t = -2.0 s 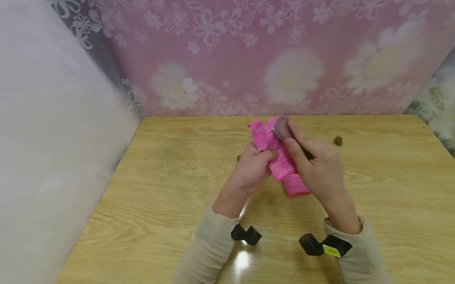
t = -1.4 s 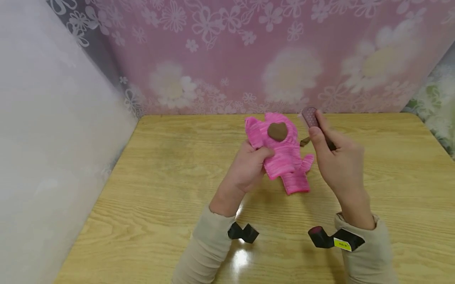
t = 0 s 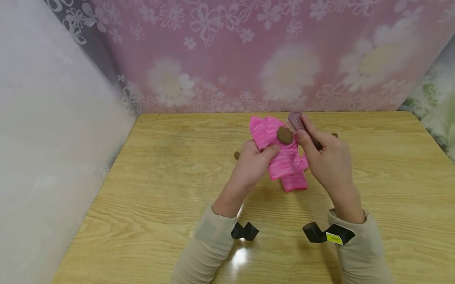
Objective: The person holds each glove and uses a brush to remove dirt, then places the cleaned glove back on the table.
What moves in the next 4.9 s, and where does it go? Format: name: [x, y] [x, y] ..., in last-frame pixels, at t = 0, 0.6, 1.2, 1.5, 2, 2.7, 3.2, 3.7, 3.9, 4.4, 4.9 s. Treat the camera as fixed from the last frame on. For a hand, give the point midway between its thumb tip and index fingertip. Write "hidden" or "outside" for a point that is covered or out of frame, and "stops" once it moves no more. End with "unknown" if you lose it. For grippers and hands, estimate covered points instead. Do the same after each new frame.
pink knit glove: [276, 147] [265, 142] [266, 142] [264, 140] [267, 139] [267, 139] [269, 137] [266, 135] [262, 134] [259, 135] [267, 140]
mauve scrub brush: [304, 129] [288, 134] [300, 129] [290, 133] [309, 128] [300, 130] [315, 126] [309, 129] [283, 135] [317, 126] [294, 132]
brown lump of dirt: [285, 135] [279, 130] [272, 125] [268, 125] [273, 123] [274, 125] [277, 125] [276, 123] [274, 123] [268, 121] [272, 124]
left hand: [285, 147] [273, 129] [268, 139] [272, 138] [271, 140] [272, 139] [273, 139] [270, 133] [274, 135] [265, 134] [275, 140]
right hand: [305, 124] [290, 132] [299, 125] [290, 131] [305, 126] [298, 128] [309, 122] [303, 125] [290, 132] [311, 122] [294, 130]

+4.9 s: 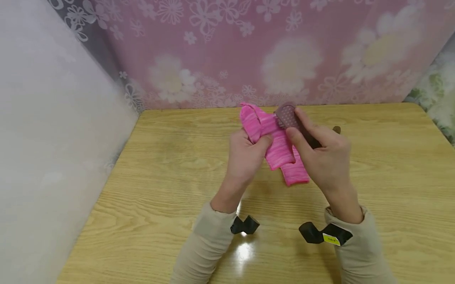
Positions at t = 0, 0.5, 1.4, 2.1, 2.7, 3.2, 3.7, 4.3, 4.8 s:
pink knit glove: [269, 134] [268, 134] [267, 134] [255, 130] [248, 125] [248, 127] [253, 128] [256, 132] [255, 133]
mauve scrub brush: [296, 125] [307, 123] [320, 118] [312, 125] [296, 135] [283, 135] [280, 132] [285, 129] hidden
brown lump of dirt: [273, 118] [277, 120] [277, 121] [265, 113] [261, 115] [265, 116] [265, 110] hidden hidden
left hand: [276, 133] [275, 134] [273, 132] [263, 124] [257, 124] [256, 125] [260, 122] [261, 124] [263, 125]
right hand: [296, 123] [303, 119] [315, 113] [311, 123] [295, 134] [283, 134] [287, 126] [289, 125] unknown

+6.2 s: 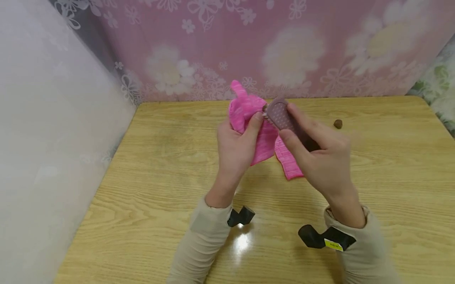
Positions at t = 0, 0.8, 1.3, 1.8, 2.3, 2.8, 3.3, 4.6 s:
pink knit glove: [255, 126] [242, 134] [231, 134] [236, 135] [241, 136] [240, 136] [230, 133] [223, 133]
mauve scrub brush: [289, 124] [275, 127] [271, 132] [261, 137] [267, 131] [266, 131] [264, 130] [256, 134]
brown lump of dirt: [268, 116] [254, 124] [246, 121] [245, 117] [244, 118] [244, 120] [243, 121] [237, 128]
left hand: [266, 112] [249, 124] [236, 123] [245, 121] [248, 122] [247, 124] [237, 124] [231, 126]
right hand: [293, 118] [274, 124] [272, 128] [261, 134] [269, 128] [269, 127] [261, 127] [256, 129]

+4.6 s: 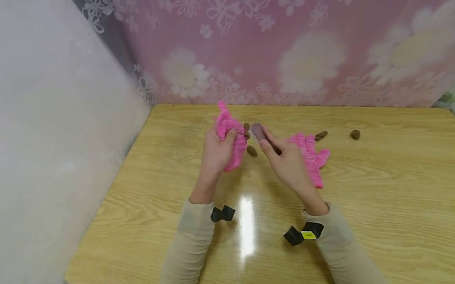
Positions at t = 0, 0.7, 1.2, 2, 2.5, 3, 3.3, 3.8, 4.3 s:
pink knit glove: [232, 136] [224, 131] [241, 139] [263, 155] [268, 159] stops
mauve scrub brush: [265, 139] [252, 154] [288, 133] [329, 123] [340, 120] [352, 125] [362, 143] [365, 153] [368, 161]
brown lump of dirt: [247, 132] [236, 160] stops
left hand: [240, 129] [231, 132] [246, 133] [264, 148] [267, 146] [267, 154] [266, 155] [254, 148] [242, 143]
right hand: [266, 134] [254, 149] [288, 127] [333, 113] [343, 110] [353, 116] [358, 135] [369, 149] [384, 157]

